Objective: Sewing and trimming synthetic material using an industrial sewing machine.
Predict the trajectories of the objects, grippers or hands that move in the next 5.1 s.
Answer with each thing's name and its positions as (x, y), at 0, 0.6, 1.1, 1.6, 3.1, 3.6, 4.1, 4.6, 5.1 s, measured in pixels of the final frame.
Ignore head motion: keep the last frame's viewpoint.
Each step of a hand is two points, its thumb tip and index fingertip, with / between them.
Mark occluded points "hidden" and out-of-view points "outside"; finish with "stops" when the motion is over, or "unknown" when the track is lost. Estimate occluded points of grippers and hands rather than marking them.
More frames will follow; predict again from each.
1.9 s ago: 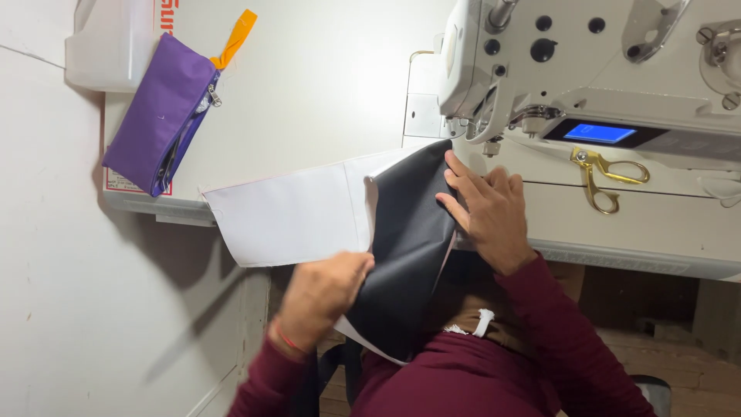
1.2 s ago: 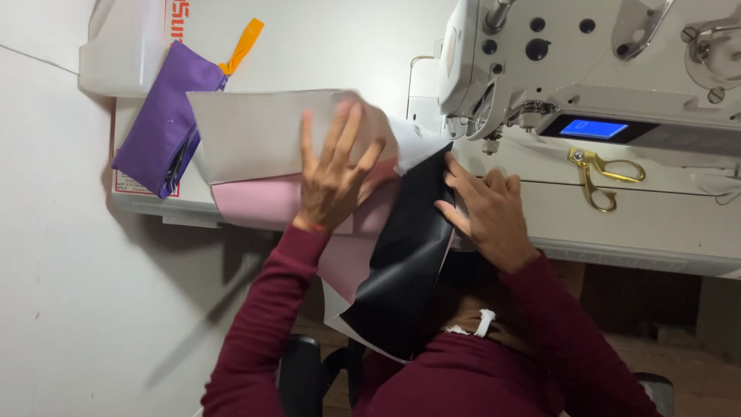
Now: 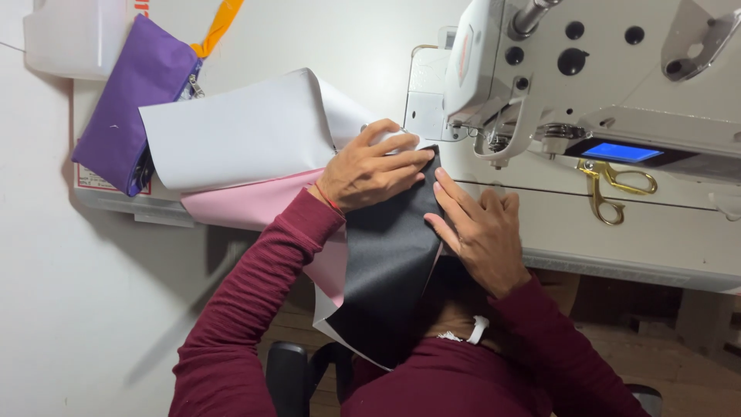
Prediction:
black, pink and white synthetic fabric piece: (330, 208) (333, 181) (335, 175) (323, 165) (319, 170) stops
left hand: (423, 170)/(423, 159) (432, 169)/(428, 154) (433, 166)/(429, 146) (432, 152)/(429, 135) (424, 149)/(425, 136) (425, 152)/(424, 139) (424, 147)/(422, 141) (429, 160)/(425, 142) (430, 187)/(437, 146)
right hand: (427, 207)/(436, 182) (426, 207)/(441, 182) (431, 195)/(444, 173) (428, 193)/(444, 161) (423, 194)/(437, 164) (425, 194)/(438, 164) (427, 193)/(437, 162) (425, 193)/(434, 162) (427, 228)/(434, 200)

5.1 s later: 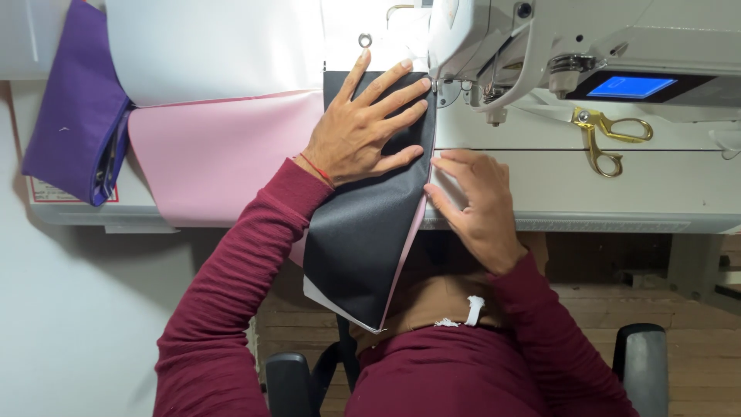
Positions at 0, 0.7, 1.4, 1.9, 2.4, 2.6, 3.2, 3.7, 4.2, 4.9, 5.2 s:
left hand: (425, 149)/(428, 104) (320, 225)/(338, 214) (357, 184)/(379, 176) (345, 165)/(362, 154) (318, 151)/(329, 139) (358, 153)/(374, 122) (414, 150)/(438, 117) (417, 160)/(438, 121) (419, 163)/(440, 124) (419, 165)/(437, 122) (416, 161)/(433, 117)
right hand: (426, 193)/(432, 161) (420, 198)/(431, 161) (419, 208)/(433, 158) (424, 206)/(422, 155) (420, 196)/(430, 155) (422, 200)/(433, 150) (420, 194)/(431, 153) (424, 198)/(431, 152) (426, 201)/(433, 155) (453, 204)/(462, 156) (630, 156)/(663, 129)

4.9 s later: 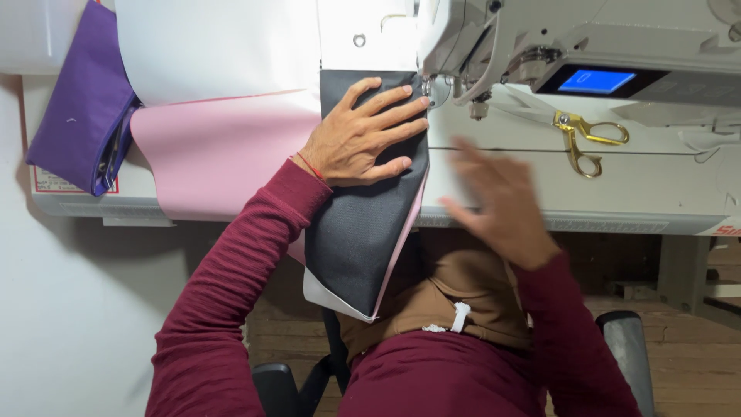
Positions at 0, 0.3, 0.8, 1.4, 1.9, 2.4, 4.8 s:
left hand: (409, 161)/(427, 120) (407, 158)/(423, 116) (402, 159)/(420, 118) (402, 161)/(421, 118) (404, 158)/(422, 117) (404, 154)/(422, 114) (377, 79)/(370, 73)
right hand: (443, 202)/(451, 154) (610, 152)/(641, 127) (629, 153)/(639, 140) (616, 158)/(682, 132) (618, 164)/(686, 139) (614, 168)/(684, 142) (636, 163)/(635, 151)

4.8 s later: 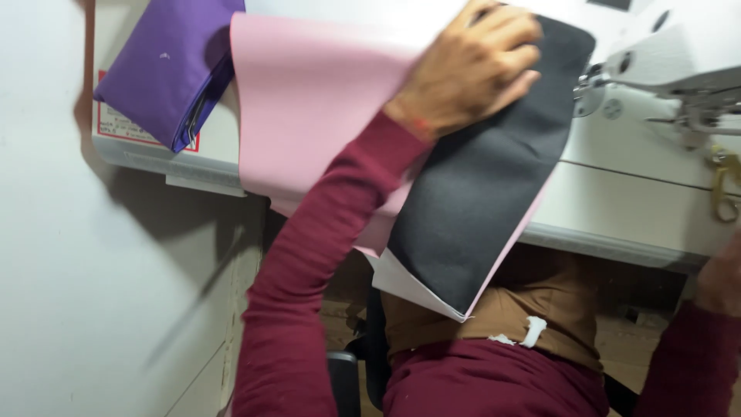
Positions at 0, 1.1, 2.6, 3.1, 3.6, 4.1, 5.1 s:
black, pink and white synthetic fabric piece: (405, 116) (443, 146) (433, 127) (432, 132) (427, 123) (427, 112) (427, 105)
left hand: (535, 70)/(527, 60) (549, 259)/(563, 240) (416, 187)/(421, 180) (543, 174)/(573, 161) (520, 188)/(557, 171) (522, 189)/(564, 162) (521, 189)/(562, 149)
right hand: (734, 216)/(732, 203) (460, 309)/(442, 282) (526, 227)/(546, 199) (526, 229)/(549, 199) (521, 238)/(540, 202) (515, 236)/(542, 194) (519, 220)/(547, 181)

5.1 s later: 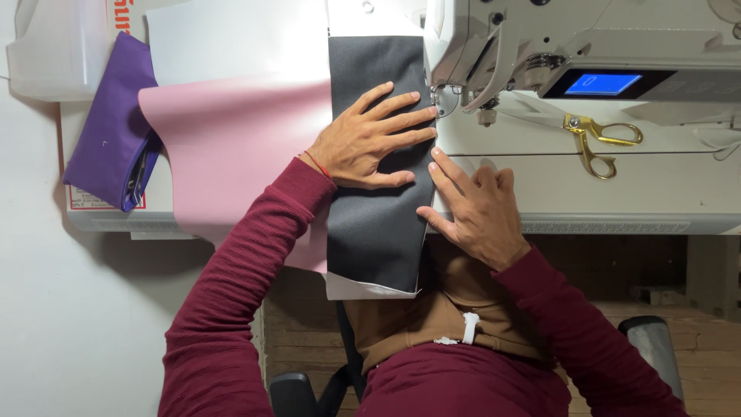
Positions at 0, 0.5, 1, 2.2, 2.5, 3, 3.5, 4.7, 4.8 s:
black, pink and white synthetic fabric piece: (307, 127) (305, 117) (306, 105) (309, 114) (311, 119) (310, 126) stops
left hand: (413, 174)/(437, 131) (414, 160)/(435, 118) (411, 143)/(426, 109) (391, 144)/(395, 123) (333, 191)/(336, 176) (337, 168)/(331, 154) (412, 190)/(436, 152) (407, 188)/(436, 157) (404, 189)/(438, 161)
right hand: (420, 200)/(431, 160) (419, 192)/(436, 147) (422, 179)/(437, 133) (420, 189)/(435, 153) (424, 185)/(431, 156) (424, 187)/(436, 158) (432, 204)/(435, 175) (433, 226)/(429, 180) (434, 226)/(429, 181)

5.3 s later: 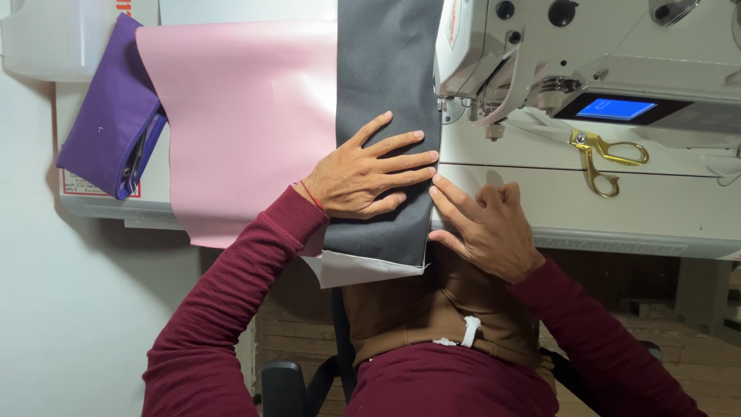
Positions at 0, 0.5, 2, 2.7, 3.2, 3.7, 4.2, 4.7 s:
black, pink and white synthetic fabric piece: (307, 122) (307, 115) (305, 90) (309, 112) (305, 116) (309, 113) (307, 114) (302, 111)
left hand: (401, 191)/(436, 169) (405, 202)/(431, 167) (409, 157)/(435, 120) (335, 222)/(338, 213) (363, 243)/(385, 221) (339, 235)/(357, 218) (342, 234)/(360, 219) (344, 232)/(362, 219)
right hand: (430, 229)/(428, 185) (428, 222)/(432, 178) (424, 181)/(439, 133) (424, 230)/(433, 198) (437, 210)/(445, 175) (433, 210)/(434, 170) (433, 209)/(439, 160) (431, 207)/(437, 154)

